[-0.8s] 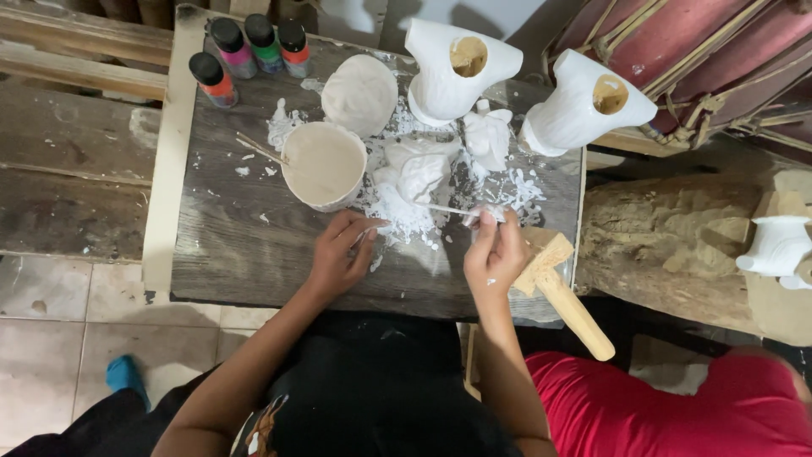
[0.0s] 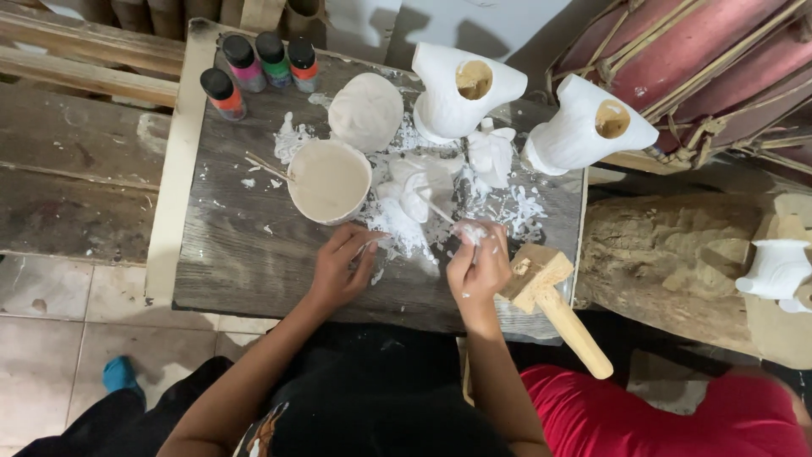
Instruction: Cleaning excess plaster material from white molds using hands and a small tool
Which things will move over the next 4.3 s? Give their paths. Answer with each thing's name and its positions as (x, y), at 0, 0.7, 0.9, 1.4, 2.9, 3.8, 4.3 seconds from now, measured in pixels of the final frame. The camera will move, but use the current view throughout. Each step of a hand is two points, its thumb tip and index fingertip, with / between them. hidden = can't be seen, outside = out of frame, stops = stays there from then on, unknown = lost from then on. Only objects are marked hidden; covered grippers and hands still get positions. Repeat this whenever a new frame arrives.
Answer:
thin plaster-coated carving tool: (448, 218) (459, 234) (491, 216) (477, 211) (494, 224) (491, 229) (479, 242)
left hand: (373, 240)/(384, 233) (373, 241)/(384, 234) (374, 241)/(385, 233) (376, 242)/(385, 232) (381, 240)/(394, 224) (393, 256)/(401, 249) (388, 249)/(398, 236)
right hand: (464, 226)/(457, 233) (478, 252)/(470, 253) (523, 240)/(513, 243) (493, 231)/(486, 231) (518, 247)/(502, 247) (517, 252)/(499, 246) (500, 258)/(481, 261)

